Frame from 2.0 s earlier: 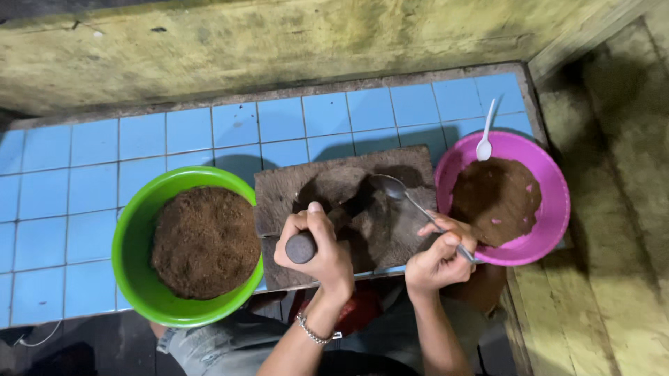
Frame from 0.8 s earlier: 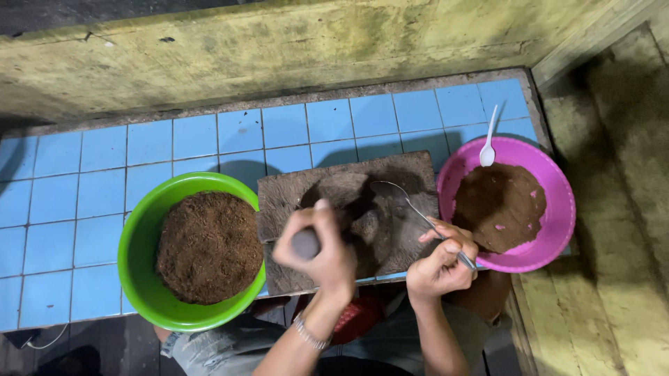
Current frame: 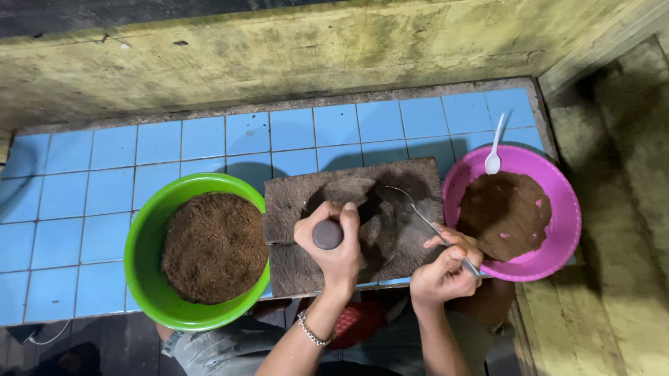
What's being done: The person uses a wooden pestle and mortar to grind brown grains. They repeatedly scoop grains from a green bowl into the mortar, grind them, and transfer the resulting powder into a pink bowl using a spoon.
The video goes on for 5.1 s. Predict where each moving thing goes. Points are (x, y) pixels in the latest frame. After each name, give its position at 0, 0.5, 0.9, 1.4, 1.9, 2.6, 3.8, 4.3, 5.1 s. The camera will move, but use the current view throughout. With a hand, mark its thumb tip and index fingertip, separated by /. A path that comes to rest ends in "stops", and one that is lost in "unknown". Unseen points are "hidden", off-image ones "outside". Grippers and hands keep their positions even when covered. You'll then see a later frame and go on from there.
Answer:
wooden pestle: (328, 233) (296, 264) (294, 248) (327, 252) (319, 232) (296, 268) (270, 276) (299, 282) (292, 263)
left hand: (349, 203)/(349, 232) (317, 223)/(323, 257) (320, 214)/(328, 244) (342, 210)/(347, 248) (336, 194)/(341, 227) (313, 227)/(319, 261) (295, 238)/(300, 273) (326, 244)/(314, 280) (310, 222)/(310, 262)
right hand: (462, 248)/(443, 241) (463, 249)/(450, 242) (460, 251)/(441, 240) (465, 251)/(446, 242) (461, 250)/(444, 239) (461, 250)/(447, 241) (456, 248)/(443, 239) (452, 249)/(438, 240) (449, 250)/(438, 241)

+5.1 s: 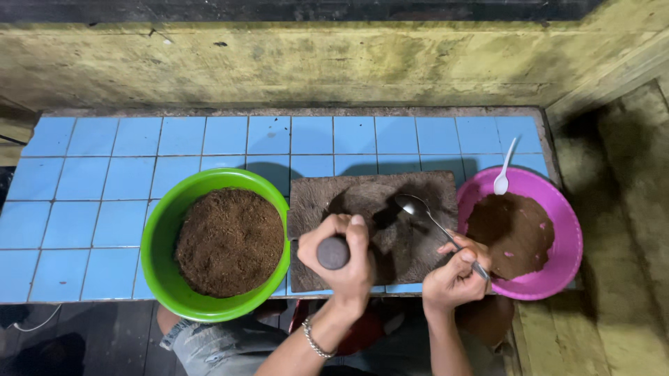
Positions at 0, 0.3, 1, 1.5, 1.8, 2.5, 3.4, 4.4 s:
wooden pestle: (333, 252) (340, 237) (347, 242) (350, 228) (328, 229) (317, 239) (342, 224) (319, 234)
left hand: (353, 216)/(349, 252) (356, 209)/(359, 234) (367, 211)/(369, 239) (364, 201)/(367, 229) (352, 200)/(357, 229) (342, 210)/(351, 239) (359, 193)/(362, 221) (343, 208)/(348, 234)

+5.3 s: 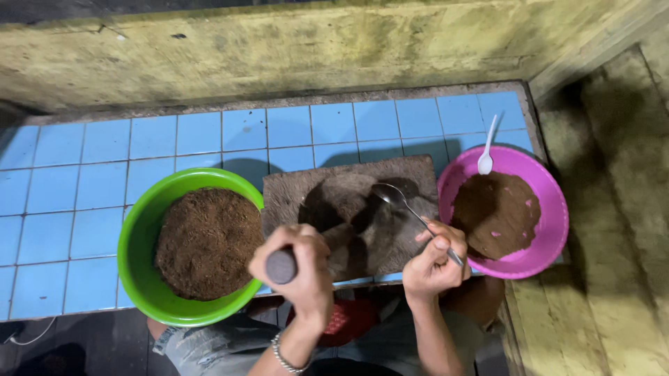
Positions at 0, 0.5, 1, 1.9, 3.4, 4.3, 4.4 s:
wooden pestle: (282, 265) (261, 248) (304, 239) (267, 248) (294, 266) (345, 245) (332, 242)
left hand: (306, 233)/(316, 256) (289, 219)/(299, 245) (319, 208)/(323, 237) (306, 206)/(311, 242) (316, 215)/(325, 251) (360, 209)/(358, 243) (355, 209)/(356, 236)

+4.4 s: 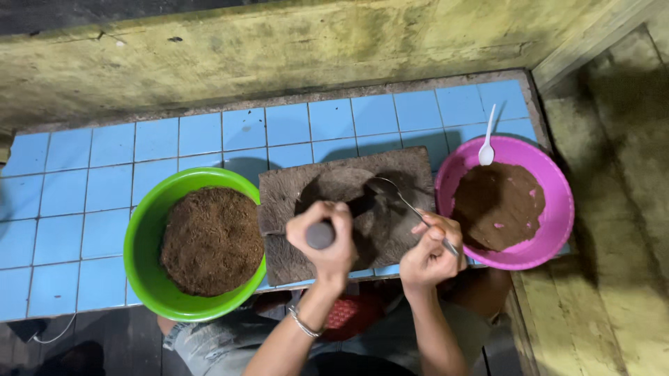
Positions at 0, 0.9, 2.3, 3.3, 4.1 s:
wooden pestle: (321, 234) (281, 221) (272, 242) (313, 236) (299, 224)
left hand: (343, 202)/(344, 228) (311, 198)/(307, 227) (297, 197)/(310, 230) (329, 198)/(334, 230) (320, 191)/(331, 218)
right hand: (438, 230)/(423, 221) (434, 227)/(421, 215) (429, 221)/(412, 212) stops

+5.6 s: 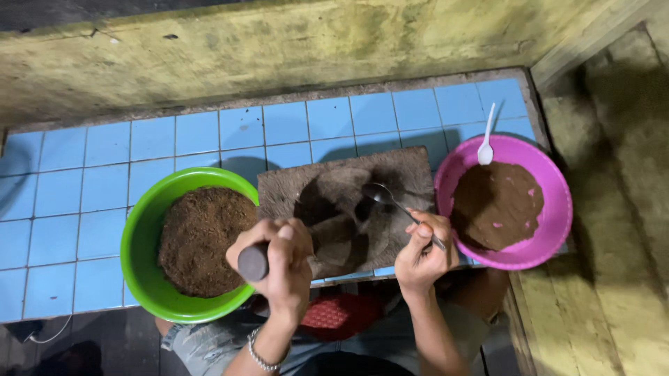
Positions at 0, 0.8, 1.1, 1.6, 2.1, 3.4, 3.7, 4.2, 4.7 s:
wooden pestle: (255, 262) (261, 259) (287, 244) (293, 245) (258, 266) (247, 272) (318, 256) (283, 266) (270, 244)
left hand: (289, 228)/(282, 261) (286, 219)/(288, 256) (312, 209)/(319, 242) (300, 210)/(309, 247) (285, 226)/(284, 263) (269, 223)/(282, 263) (325, 211)/(336, 248) (293, 223)/(311, 245) (305, 208)/(307, 240)

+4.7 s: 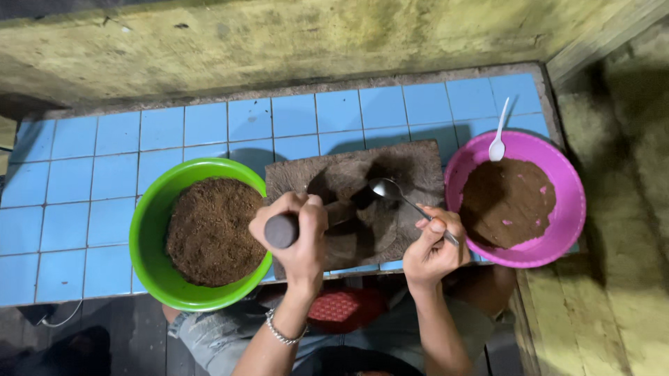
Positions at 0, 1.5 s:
left hand: (317, 196)/(318, 229) (306, 204)/(312, 230)

